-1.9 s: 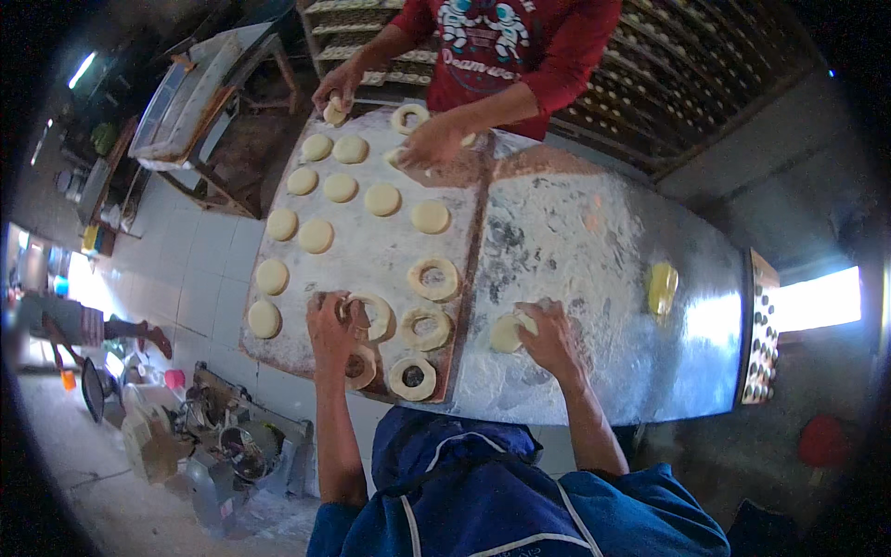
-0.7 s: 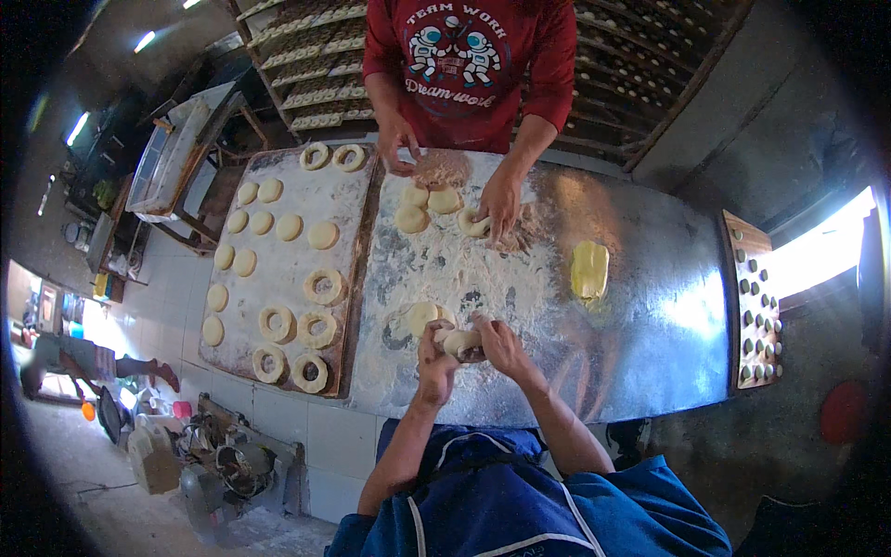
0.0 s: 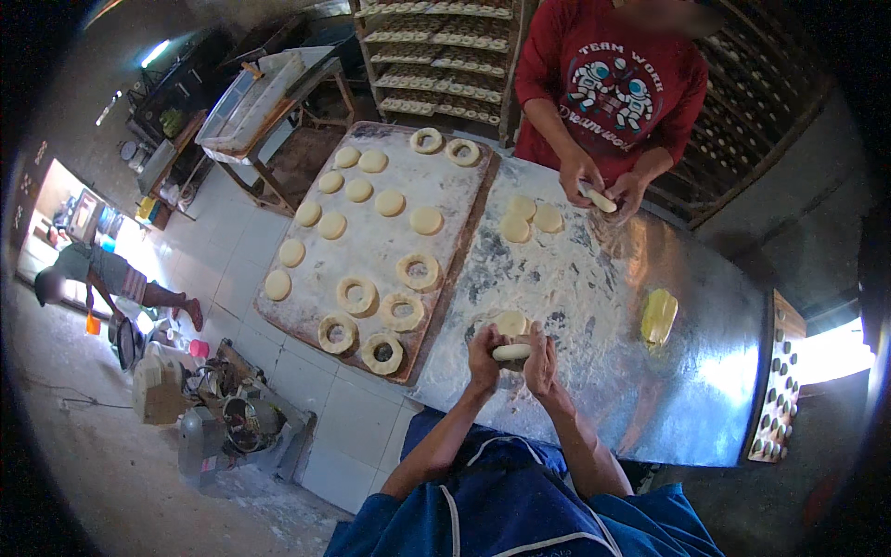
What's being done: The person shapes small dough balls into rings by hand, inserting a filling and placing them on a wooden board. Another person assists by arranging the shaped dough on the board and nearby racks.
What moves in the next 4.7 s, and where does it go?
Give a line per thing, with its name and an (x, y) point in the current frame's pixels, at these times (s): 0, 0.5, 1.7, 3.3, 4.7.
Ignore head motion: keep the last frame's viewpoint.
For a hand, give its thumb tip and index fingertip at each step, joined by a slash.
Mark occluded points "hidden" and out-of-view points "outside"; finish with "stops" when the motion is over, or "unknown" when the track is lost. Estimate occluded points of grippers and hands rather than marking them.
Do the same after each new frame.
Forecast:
dough piece: (511, 352) (423, 323) (374, 259) stops
dough piece: (511, 324) (511, 324) (514, 335) (520, 345) (308, 318)
left hand: (491, 326)/(501, 340) (402, 299)/(416, 313) (490, 329)/(488, 318) (504, 328)/(506, 338) (287, 308)/(293, 314)
right hand: (530, 333)/(517, 333) (426, 319)/(429, 313) (515, 341)/(528, 325) (539, 321)/(524, 335) (314, 311)/(317, 292)

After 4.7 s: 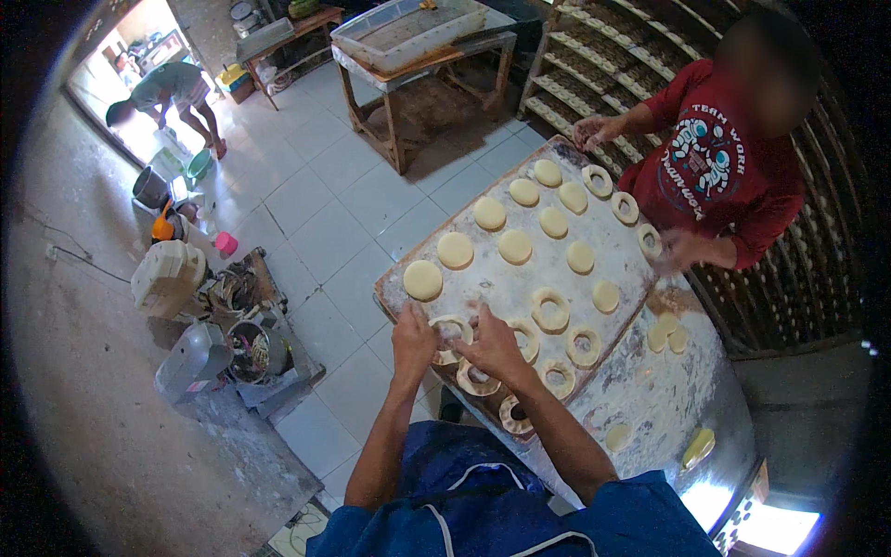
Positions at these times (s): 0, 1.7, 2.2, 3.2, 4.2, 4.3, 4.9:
dough piece: (455, 251) (637, 442) (623, 441) (498, 350) (481, 299) stops
dough piece: (489, 213) (489, 213) (489, 213) (489, 213) (483, 213) (473, 211) (618, 408)
dough piece: (515, 246) (515, 246) (515, 246) (515, 246) (508, 257) (543, 299) (647, 400)
left hand: (420, 311)/(420, 318) (631, 442)/(637, 426) (628, 430)/(628, 415) (486, 324)/(496, 326) (464, 215)/(465, 213) (465, 213)/(462, 210) (646, 381)/(653, 358)
right hand: (461, 335)/(468, 312) (632, 453)/(643, 434) (643, 423)/(615, 427) (515, 340)/(515, 355) (501, 269)/(511, 255) (541, 307)/(550, 289) (644, 410)/(656, 407)

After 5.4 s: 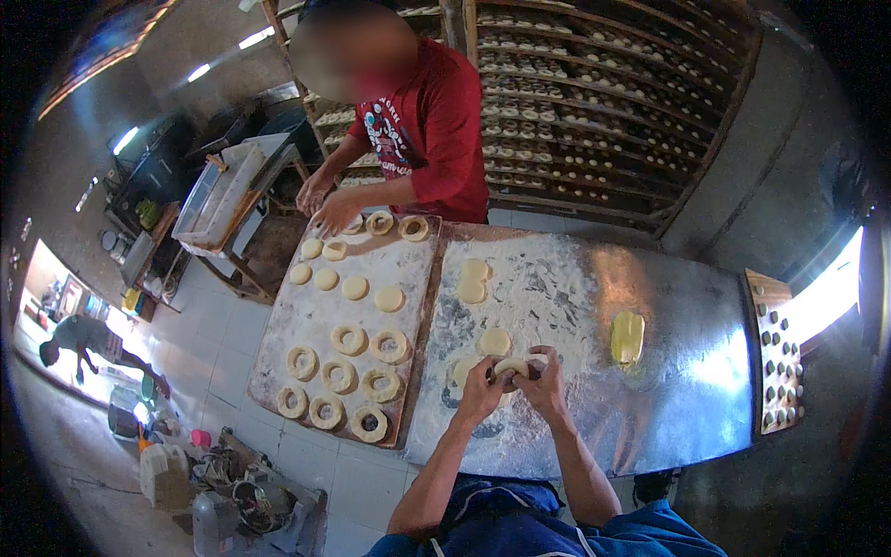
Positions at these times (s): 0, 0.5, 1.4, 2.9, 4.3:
dough piece: (511, 368) (503, 381) (423, 380) (324, 333) (315, 326)
left hand: (514, 373)/(510, 361) (485, 374)/(488, 369) (415, 362)/(424, 374) (325, 327)/(329, 334) (460, 380)/(466, 375)
right hand: (516, 377)/(528, 354) (527, 361)/(508, 369) (425, 367)/(432, 348) (312, 319)/(323, 309) (472, 385)/(492, 359)

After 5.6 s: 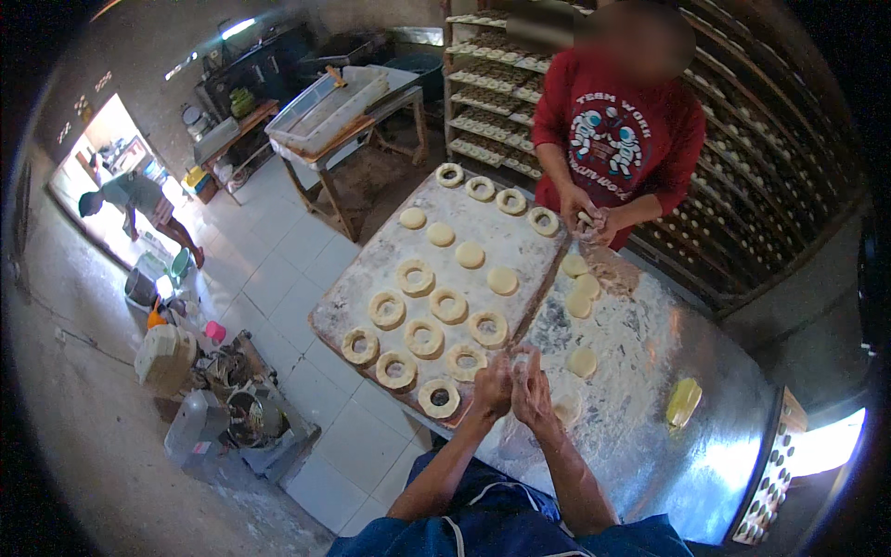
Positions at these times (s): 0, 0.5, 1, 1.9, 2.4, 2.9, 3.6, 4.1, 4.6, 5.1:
dough piece: (518, 362) (415, 339) (362, 322) (323, 306) (334, 327) (329, 320) stops
dough piece: (567, 408) (567, 408) (567, 408) (567, 408) (562, 405) (558, 401) (558, 421) (544, 397) (482, 369) (430, 342)
left hand: (507, 360)/(507, 370) (410, 324)/(418, 333) (368, 311)/(373, 320) (303, 306)/(317, 318) (325, 315)/(321, 317) (547, 393)/(546, 380) (559, 421)/(559, 404) (532, 381)/(535, 386) (479, 358)/(479, 362) (428, 330)/(424, 332)
right hand: (523, 358)/(522, 352) (415, 325)/(424, 310) (355, 305)/(371, 284) (319, 306)/(330, 279) (523, 378)/(537, 354) (558, 413)/(572, 405) (566, 418)/(569, 395) (556, 387)/(556, 375) (492, 354)/(484, 360) (428, 320)/(431, 340)

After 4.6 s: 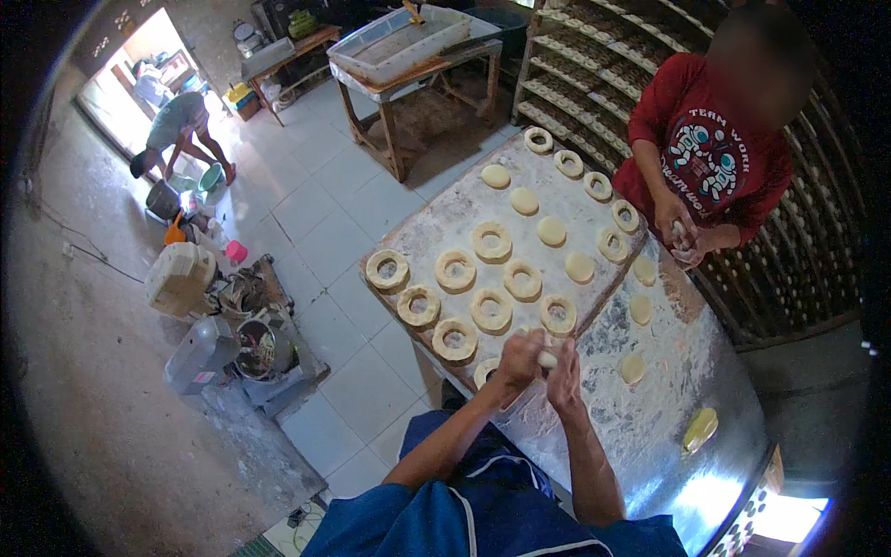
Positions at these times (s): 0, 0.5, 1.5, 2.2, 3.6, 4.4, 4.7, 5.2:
dough piece: (632, 368) (632, 368) (632, 368) (617, 390) (563, 339) (457, 193) (455, 212) (456, 208)
dough piece: (547, 358) (501, 314) (422, 239) stops
left hand: (546, 345)/(543, 349) (498, 304)/(492, 304) (412, 228)/(405, 230) (615, 394)/(613, 384) (544, 311)/(555, 322) (433, 186)/(438, 203) (449, 200)/(440, 201) (537, 237)/(536, 228)
right hand: (561, 345)/(544, 346) (512, 298)/(504, 317) (585, 376)/(602, 364) (617, 403)/(640, 391) (586, 327)/(564, 335) (460, 210)/(470, 207) (503, 230)/(523, 214) (566, 269)/(580, 266)

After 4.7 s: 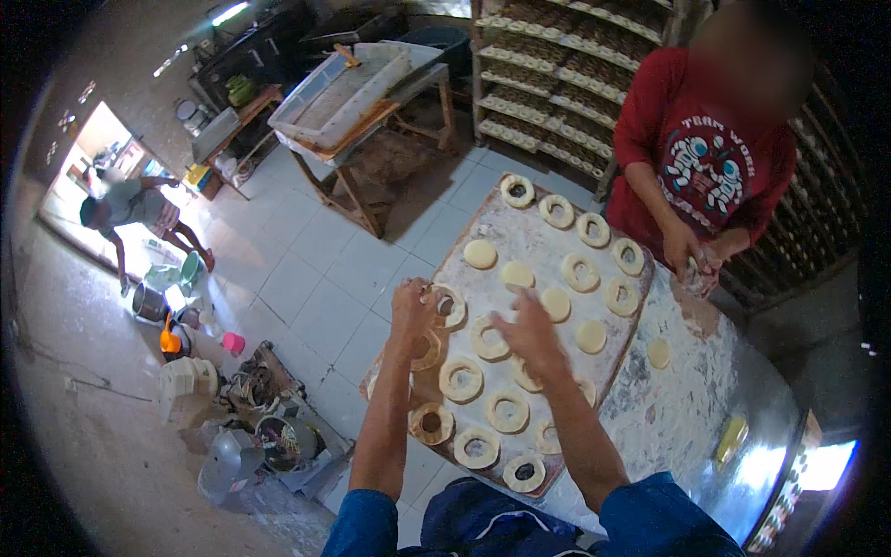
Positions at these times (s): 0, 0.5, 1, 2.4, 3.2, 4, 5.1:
dough piece: (590, 336) (582, 335) (652, 442) (658, 469) (616, 430) (604, 352) (623, 367)
dough piece: (554, 304) (554, 305) (641, 436) (641, 436) (641, 436) (641, 436) (656, 468)
left hand: (434, 290)/(424, 292) (538, 303)/(535, 294) (631, 414)/(631, 397) (648, 460)/(645, 451) (614, 410)/(608, 413) (589, 337)/(582, 321) (649, 475)/(654, 446)
right hand: (500, 317)/(519, 291) (575, 336)/(589, 326) (650, 440)/(660, 433) (653, 461)/(650, 450) (598, 426)/(606, 403) (644, 426)/(659, 416) (676, 464)/(672, 447)

